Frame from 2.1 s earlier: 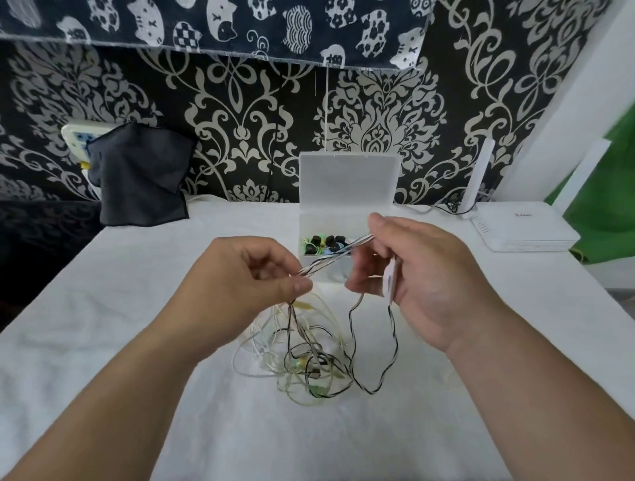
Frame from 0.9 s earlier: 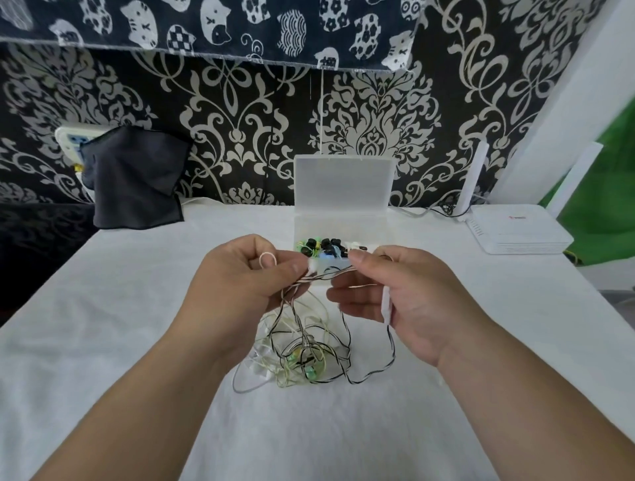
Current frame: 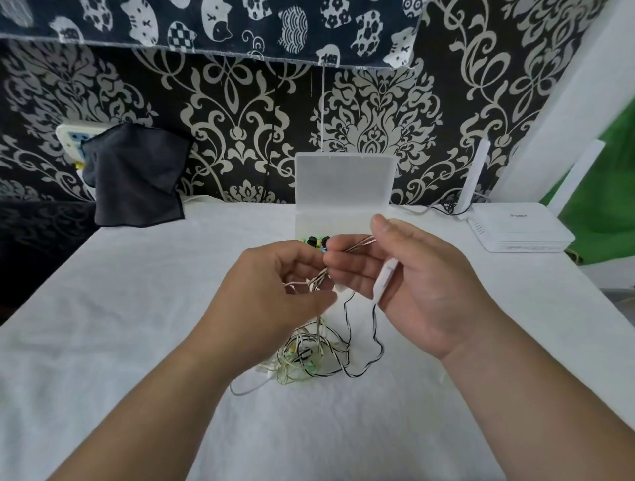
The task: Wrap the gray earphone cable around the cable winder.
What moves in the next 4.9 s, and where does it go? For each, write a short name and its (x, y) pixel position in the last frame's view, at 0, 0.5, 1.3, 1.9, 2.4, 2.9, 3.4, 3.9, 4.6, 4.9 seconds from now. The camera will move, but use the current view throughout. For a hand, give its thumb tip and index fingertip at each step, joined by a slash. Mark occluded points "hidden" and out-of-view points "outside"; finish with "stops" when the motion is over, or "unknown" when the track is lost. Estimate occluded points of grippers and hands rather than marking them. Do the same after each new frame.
gray black-and-white striped earphones: (347, 298) (338, 303) (346, 325) (344, 330) (337, 307) (331, 313) (344, 310) (343, 337) (359, 315) (367, 280)
tangled yellow-green and white earphones: (296, 352) (294, 349) (298, 354) (294, 353) (296, 355) (296, 356) (301, 356) (307, 361) (291, 352) (294, 331)
left hand: (333, 292)/(338, 273) (317, 272)/(324, 271) (322, 276)/(330, 287) (320, 272)/(308, 272) (315, 267)/(324, 262) (316, 279)/(310, 257) (320, 294)/(320, 252) (315, 281)/(342, 231) (308, 286)/(303, 276) (238, 297)/(237, 284)
right hand: (371, 222)/(362, 238) (338, 292)/(353, 263) (341, 288)/(337, 285) (334, 271)/(346, 275) (344, 265)/(343, 263) (333, 264)/(327, 277) (340, 272)/(335, 291) (338, 290)/(337, 302) (386, 233)/(387, 252) (462, 168)/(416, 176)

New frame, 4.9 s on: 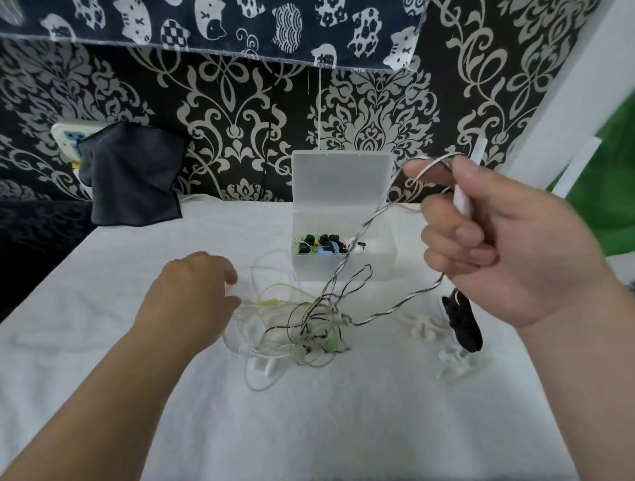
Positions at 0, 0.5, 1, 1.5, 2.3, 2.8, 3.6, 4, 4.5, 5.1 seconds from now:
gray black-and-white striped earphones: (362, 278) (361, 283) (343, 290) (343, 268) (328, 286) (344, 293) (385, 266) (389, 270) (378, 280) (403, 270)
tangled yellow-green and white earphones: (290, 329) (280, 329) (274, 319) (298, 323) (309, 345) (310, 316) (313, 281) (277, 280) (315, 333) (312, 330)
left hand: (236, 296)/(234, 283) (273, 235)/(289, 259) (240, 199)/(256, 263) (310, 295)/(271, 263) (282, 221)/(297, 237) (309, 250)/(280, 207) (267, 245)/(280, 250) (217, 242)/(209, 247) (261, 272)/(291, 246) (287, 276)/(294, 287)
right hand: (457, 165)/(410, 173) (441, 186)/(414, 213) (369, 301)/(408, 327) (408, 203)/(403, 235) (319, 329)/(322, 314) (343, 271)/(340, 279) (414, 215)/(435, 232) (426, 206)/(446, 227) (413, 195)/(425, 220) (467, 142)/(475, 167)

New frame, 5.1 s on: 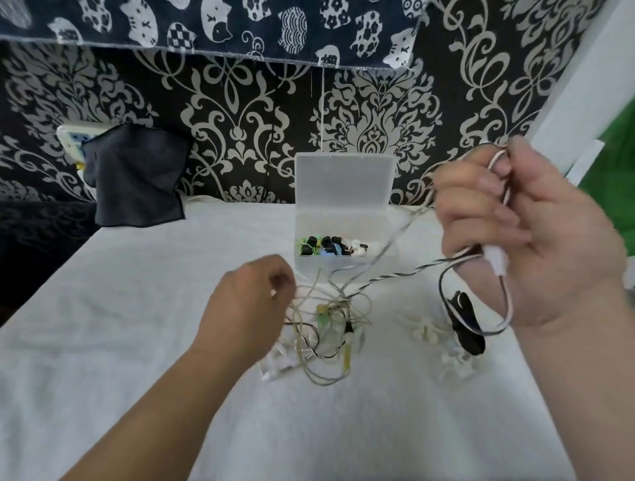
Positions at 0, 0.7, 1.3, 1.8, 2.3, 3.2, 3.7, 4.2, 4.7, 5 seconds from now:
gray black-and-white striped earphones: (407, 273) (361, 333) (399, 231) (358, 286) (356, 312) (360, 320) (361, 320) (365, 312) (372, 312) (380, 304)
tangled yellow-green and white earphones: (316, 332) (294, 342) (314, 311) (298, 301) (308, 316) (303, 315) (306, 313) (318, 293) (315, 293) (295, 288)
left hand: (290, 278)/(296, 289) (205, 254)/(156, 237) (306, 256)/(314, 256) (272, 242)/(292, 242) (290, 262)/(306, 266) (317, 285)/(283, 251) (309, 277)/(294, 267) (302, 284)/(309, 271) (296, 258)/(301, 255) (251, 272)/(263, 230)
right hand: (471, 145)/(479, 170) (399, 343)/(404, 338) (433, 211)/(449, 219) (379, 275)/(375, 261) (325, 255)/(326, 273) (344, 228)/(341, 279) (326, 274)/(371, 279) (349, 246)/(386, 258) (359, 241)/(371, 253) (389, 217)/(404, 228)

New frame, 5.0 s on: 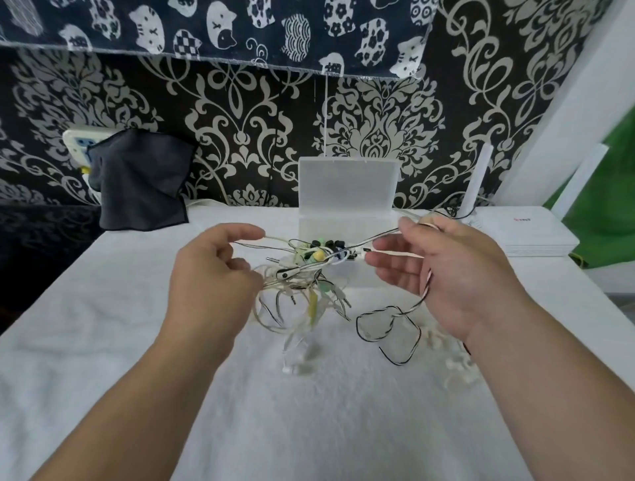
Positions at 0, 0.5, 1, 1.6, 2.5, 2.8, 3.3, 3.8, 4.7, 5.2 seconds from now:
gray black-and-white striped earphones: (385, 309) (383, 314) (385, 314) (384, 297) (364, 318) (348, 334) (387, 302) (393, 302) (418, 288) (442, 290)
tangled yellow-green and white earphones: (300, 293) (297, 297) (295, 317) (292, 306) (279, 315) (298, 341) (310, 272) (309, 317) (273, 295) (300, 353)
left hand: (255, 276)/(267, 235) (275, 275)/(271, 230) (261, 288)/(273, 268) (243, 244)/(223, 211) (291, 245)/(283, 281) (318, 277)/(310, 281) (263, 238)/(267, 264) (245, 269)/(236, 245) (224, 281)/(238, 265) (318, 298)/(322, 322)
right hand: (393, 221)/(408, 232) (375, 238)/(387, 255) (404, 221)/(405, 252) (425, 179)/(421, 221) (423, 289)/(417, 279) (299, 308)/(306, 303) (431, 187)/(463, 225) (422, 186)/(446, 233) (520, 157)/(533, 195) (553, 110)/(533, 148)

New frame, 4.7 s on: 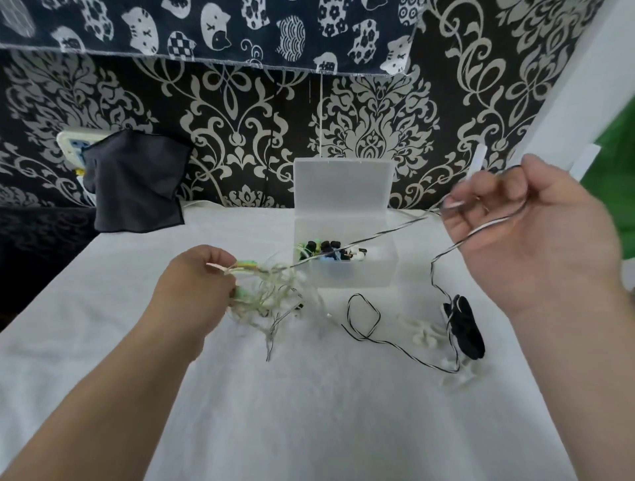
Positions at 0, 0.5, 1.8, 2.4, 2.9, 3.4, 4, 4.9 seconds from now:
gray black-and-white striped earphones: (412, 288) (435, 290) (430, 330) (385, 320) (428, 315) (405, 372) (404, 321) (408, 334)
tangled yellow-green and white earphones: (268, 296) (295, 354) (286, 385) (273, 377) (267, 326) (297, 338) (299, 303) (293, 305)
left hand: (219, 282)/(233, 266) (313, 298)/(317, 322) (305, 346)/(304, 326) (295, 257)/(304, 259) (272, 244)/(275, 255) (304, 266)/(320, 265) (274, 243)/(269, 276) (204, 227)/(176, 247)
right hand: (510, 158)/(523, 196) (541, 111)/(521, 149) (338, 317)/(342, 317) (357, 220)/(346, 225) (460, 187)/(455, 201) (309, 310)/(314, 308) (433, 211)/(432, 217) (427, 235)/(419, 246)

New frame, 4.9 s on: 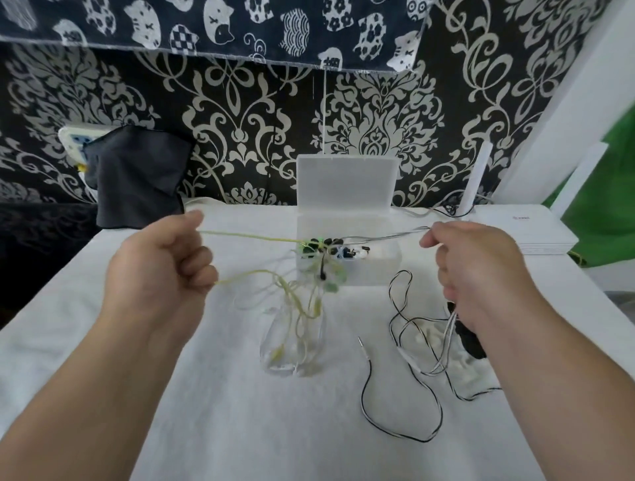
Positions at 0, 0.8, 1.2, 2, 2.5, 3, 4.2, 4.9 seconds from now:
gray black-and-white striped earphones: (412, 332) (409, 347) (405, 326) (394, 321) (407, 324) (400, 319) (398, 344) (387, 342)
tangled yellow-green and white earphones: (296, 303) (303, 332) (316, 337) (323, 322) (298, 335) (306, 340) (303, 326) (307, 314)
left hand: (206, 224)/(178, 243) (300, 291)/(321, 264) (326, 302)/(319, 305) (346, 297)/(343, 291) (312, 288)/(313, 277) (319, 269)/(333, 243) (267, 262)/(294, 258) (324, 267)/(302, 259)
right hand: (431, 232)/(424, 244) (350, 256)/(341, 281) (393, 210)/(393, 227) (366, 262)/(413, 264) (397, 245)/(409, 243) (397, 227)/(415, 230) (354, 290)/(366, 291) (332, 277)/(367, 288)

